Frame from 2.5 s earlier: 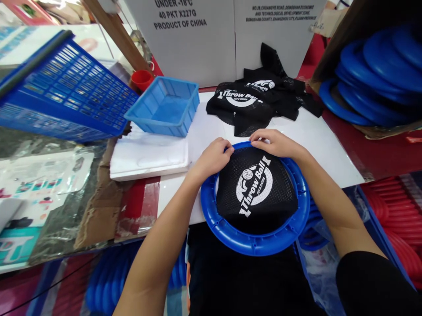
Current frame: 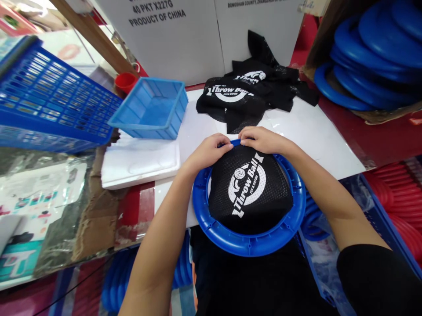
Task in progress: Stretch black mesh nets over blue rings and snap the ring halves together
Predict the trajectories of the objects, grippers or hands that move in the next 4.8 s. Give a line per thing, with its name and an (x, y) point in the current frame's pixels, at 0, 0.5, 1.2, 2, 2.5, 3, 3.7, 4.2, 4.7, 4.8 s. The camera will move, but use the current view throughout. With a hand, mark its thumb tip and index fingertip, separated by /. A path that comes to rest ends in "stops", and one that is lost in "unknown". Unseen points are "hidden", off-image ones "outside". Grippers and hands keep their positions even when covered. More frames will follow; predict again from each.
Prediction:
blue ring with black mesh net: (249, 197) (248, 197) (258, 177) (252, 194) (252, 191) (253, 189) (253, 189) (253, 189) (254, 193) (254, 193)
left hand: (232, 145)/(231, 150) (235, 148)/(236, 150) (216, 162)/(209, 167) (233, 160)/(232, 158) (226, 149)/(226, 152) (224, 149)/(223, 153) (222, 151)/(221, 155) (223, 149)/(223, 152) (234, 160)/(237, 152) (235, 162)/(238, 153)
right hand: (240, 142)/(241, 147) (239, 142)/(239, 147) (270, 145)/(270, 142) (249, 158)/(251, 155) (254, 144)/(255, 145) (254, 138)/(255, 143) (253, 139)/(253, 143) (253, 139)/(253, 145) (248, 150)/(242, 149) (248, 153)/(240, 151)

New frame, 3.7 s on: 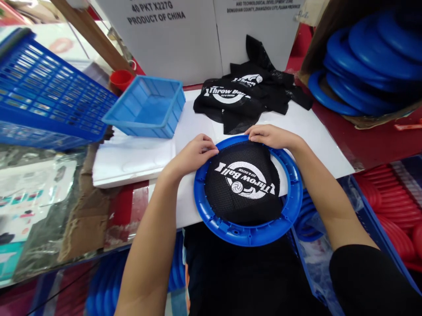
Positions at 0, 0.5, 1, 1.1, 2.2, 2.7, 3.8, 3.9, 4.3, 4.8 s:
left hand: (218, 151)/(217, 155) (220, 149)/(219, 152) (230, 161)/(234, 153) (231, 162)/(234, 154) (227, 147)/(228, 144) (226, 146)/(224, 137) (224, 147)/(223, 140) (224, 147)/(223, 141) (229, 150)/(230, 152) (220, 157)/(216, 158)
right hand: (249, 140)/(249, 144) (250, 140)/(249, 146) (244, 151)/(238, 150) (244, 153)/(236, 151) (240, 142)/(239, 145) (239, 140)/(236, 143) (231, 143)/(229, 145) (231, 143)/(229, 145) (235, 141)/(232, 143) (255, 153)/(255, 151)

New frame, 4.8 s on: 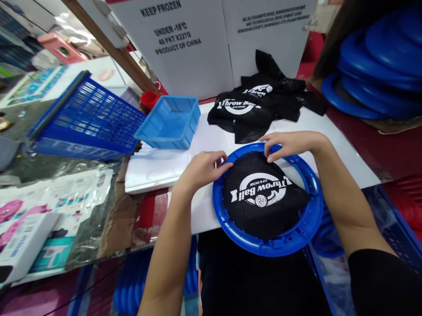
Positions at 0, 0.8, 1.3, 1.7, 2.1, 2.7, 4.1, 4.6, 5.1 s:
blue ring with black mesh net: (267, 198) (254, 202) stops
left hand: (232, 166)/(228, 166) (235, 160)/(229, 159) (244, 173)/(235, 166) (236, 159)/(234, 160) (234, 158)/(233, 159) (233, 161)/(234, 160) (231, 159)/(232, 157) (231, 156)/(233, 156) (241, 155)/(242, 157)
right hand: (266, 162)/(266, 159) (255, 170)/(252, 166) (249, 160)/(250, 163) (249, 153)/(243, 152) (248, 153)/(245, 154) (248, 152)/(242, 154) (247, 152)/(242, 155) (251, 150)/(242, 154) (251, 150)/(244, 155)

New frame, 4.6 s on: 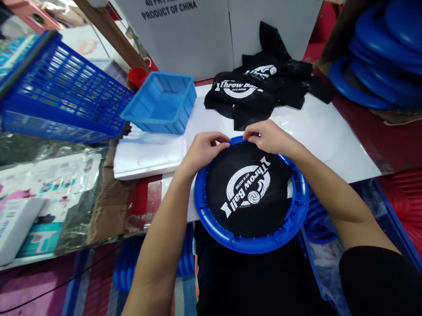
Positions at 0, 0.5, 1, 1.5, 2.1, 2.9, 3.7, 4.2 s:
left hand: (229, 143)/(232, 143) (239, 142)/(241, 145) (240, 141)/(241, 139) (239, 141)/(241, 137) (238, 141)/(236, 138) (241, 145)/(242, 146) (237, 159)/(238, 152) (235, 145)/(233, 145)
right hand: (251, 138)/(241, 142) (251, 138)/(243, 143) (252, 139)/(241, 143) (243, 141)/(241, 147) (241, 140)/(242, 146) (248, 138)/(243, 139) (254, 161)/(252, 155) (256, 145)/(256, 145)

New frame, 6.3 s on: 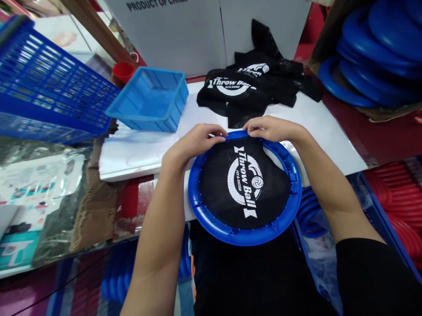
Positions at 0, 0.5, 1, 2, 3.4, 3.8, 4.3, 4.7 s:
left hand: (224, 139)/(228, 139) (226, 140)/(227, 139) (223, 142)/(226, 138) (222, 139)/(227, 141) (236, 146)/(236, 145) (234, 141)/(235, 144) stops
right hand: (250, 135)/(250, 139) (249, 135)/(251, 139) (249, 135)/(249, 139) (251, 134)/(249, 138) (241, 142)/(243, 143) stops

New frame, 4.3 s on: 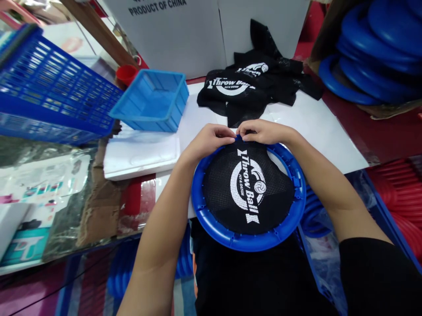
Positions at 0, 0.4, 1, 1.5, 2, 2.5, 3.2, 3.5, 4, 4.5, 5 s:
blue ring with black mesh net: (249, 192) (248, 192) (247, 193) (254, 169) (252, 168) (251, 173) (246, 178) (243, 180) stops
left hand: (235, 141)/(236, 139) (234, 141)/(236, 142) (241, 147)/(239, 148) (215, 158)/(206, 159) (234, 151)/(229, 146) (229, 140)/(225, 140) (236, 154)/(225, 150) (227, 143)/(225, 143) (223, 138)/(223, 138) (225, 137)/(226, 132) (226, 136)/(228, 136)
right hand: (243, 139)/(245, 141) (242, 140)/(242, 141) (244, 139)/(242, 141) (262, 137)/(260, 132) (251, 143)/(247, 134) (251, 129)/(253, 131) (246, 129)/(248, 131) stops

